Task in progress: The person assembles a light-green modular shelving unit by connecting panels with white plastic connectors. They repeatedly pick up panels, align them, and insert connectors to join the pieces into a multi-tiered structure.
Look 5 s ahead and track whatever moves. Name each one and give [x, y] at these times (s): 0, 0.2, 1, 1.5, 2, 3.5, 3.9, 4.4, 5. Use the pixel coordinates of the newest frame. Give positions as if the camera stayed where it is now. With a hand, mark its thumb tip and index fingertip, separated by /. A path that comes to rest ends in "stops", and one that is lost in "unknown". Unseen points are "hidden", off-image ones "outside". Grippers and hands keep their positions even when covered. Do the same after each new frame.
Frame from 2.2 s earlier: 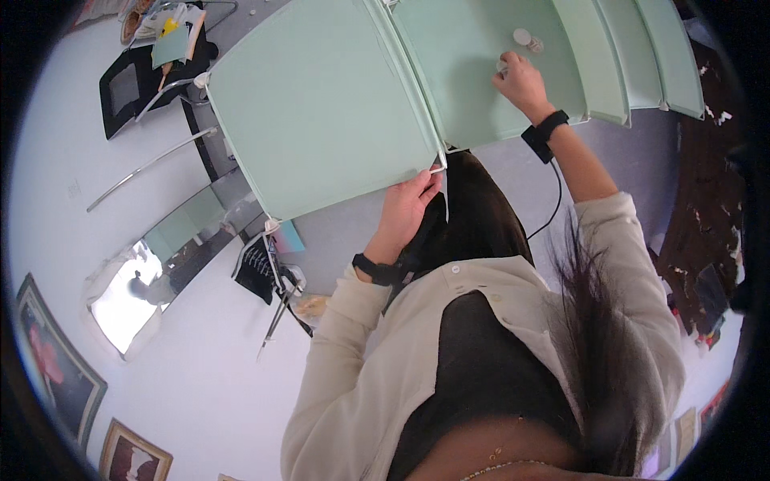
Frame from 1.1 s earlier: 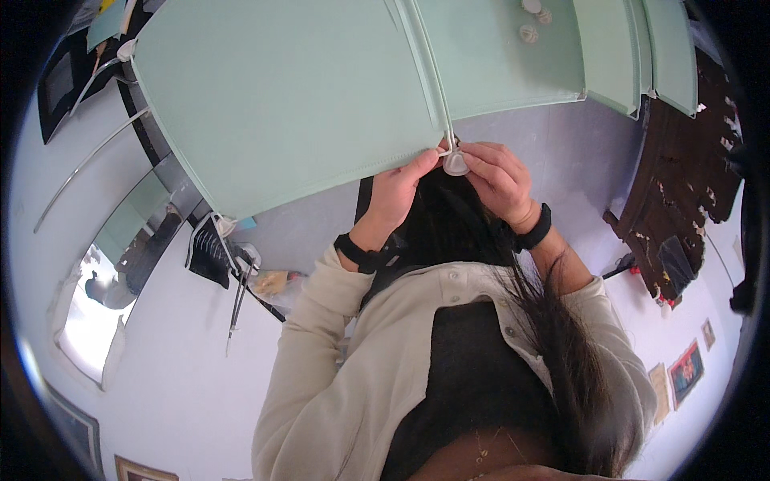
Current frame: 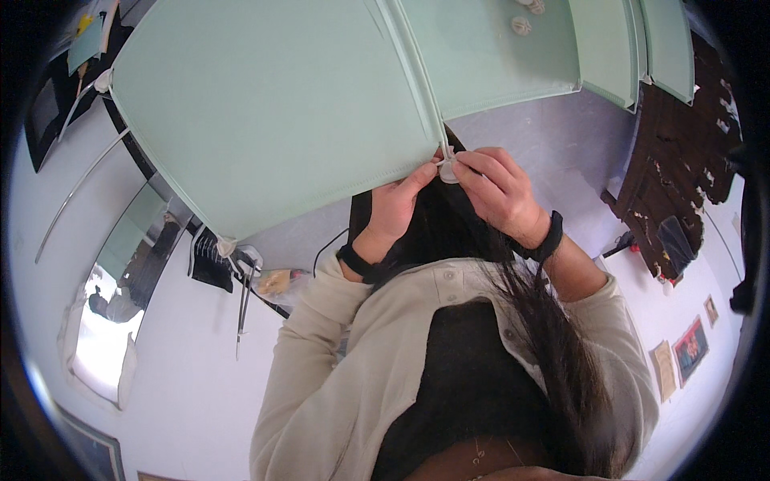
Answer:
white round plastic connector: [449, 171] [447, 168] [438, 157] stops
left hand: [425, 167]/[430, 148] [426, 166]/[434, 145] [328, 5]/outside outside outside [211, 208]/[196, 187] [211, 202]/[198, 183] outside outside
right hand: [469, 182]/[457, 162] [470, 181]/[456, 163] [449, 143]/[447, 120] [483, 128]/[459, 102] [493, 153]/[455, 112] [442, 98]/[433, 59] [458, 84]/[427, 63] [422, 128]/[431, 91] [415, 120]/[422, 108]

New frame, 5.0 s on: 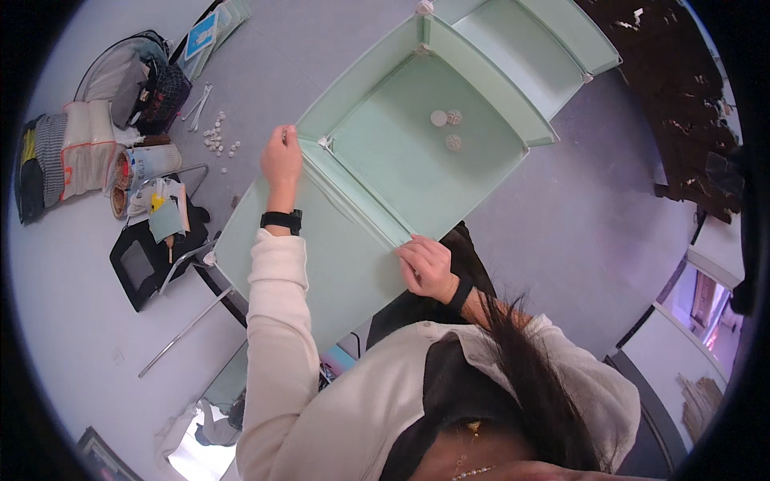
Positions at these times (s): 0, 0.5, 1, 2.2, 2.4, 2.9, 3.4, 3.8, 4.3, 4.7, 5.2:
white round plastic connector: [454, 143] [454, 143] [525, 177] [566, 145] [563, 146] [564, 150] [559, 147] [556, 142] hidden hidden hidden
left hand: [291, 127]/[289, 129] [283, 167]/[259, 150] [414, 274]/[405, 262] [500, 221]/[493, 213] [534, 175]/[526, 163] [549, 156]/[541, 142] [571, 155]/[554, 144] [568, 149]/[550, 143] [569, 123]/[557, 104] [562, 121]/[560, 109] [561, 122]/[560, 120]
right hand: [403, 258]/[401, 251] [453, 159]/[453, 144] [528, 185]/[516, 170] [571, 146]/[564, 135] [569, 147]/[562, 140] [571, 152]/[563, 143] [571, 150]/[560, 140] [567, 144]/[554, 134] outside [402, 9]/[401, 13] [401, 10]/[398, 14]

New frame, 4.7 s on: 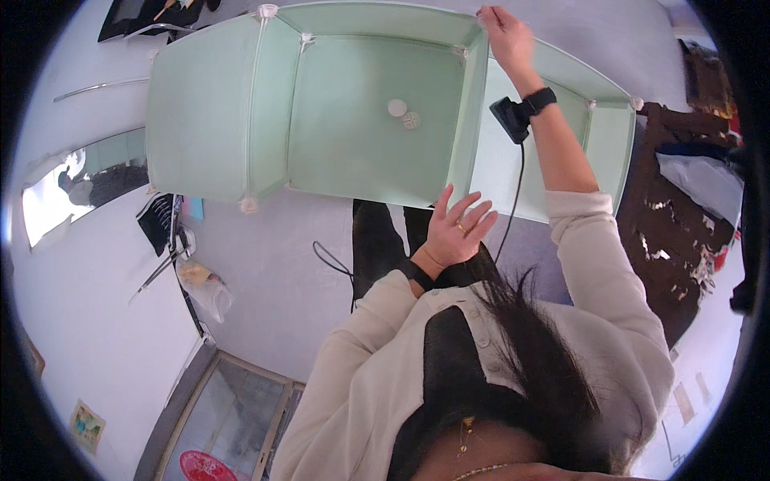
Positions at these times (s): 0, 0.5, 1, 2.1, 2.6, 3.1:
light-green square panel: [374, 118] [374, 118] [374, 118] [355, 114] [229, 171] [188, 244]
left hand: [483, 223]/[491, 214] [482, 223]/[483, 221] [318, 182]/[318, 183] [325, 185]/[328, 177] [212, 273]/[194, 246] [176, 324]/[153, 278]
right hand: [482, 9]/[480, 13] [480, 9]/[479, 11] [417, 176]/[414, 149] [420, 142]/[415, 117] [420, 143]/[421, 119] [516, 176]/[522, 154]

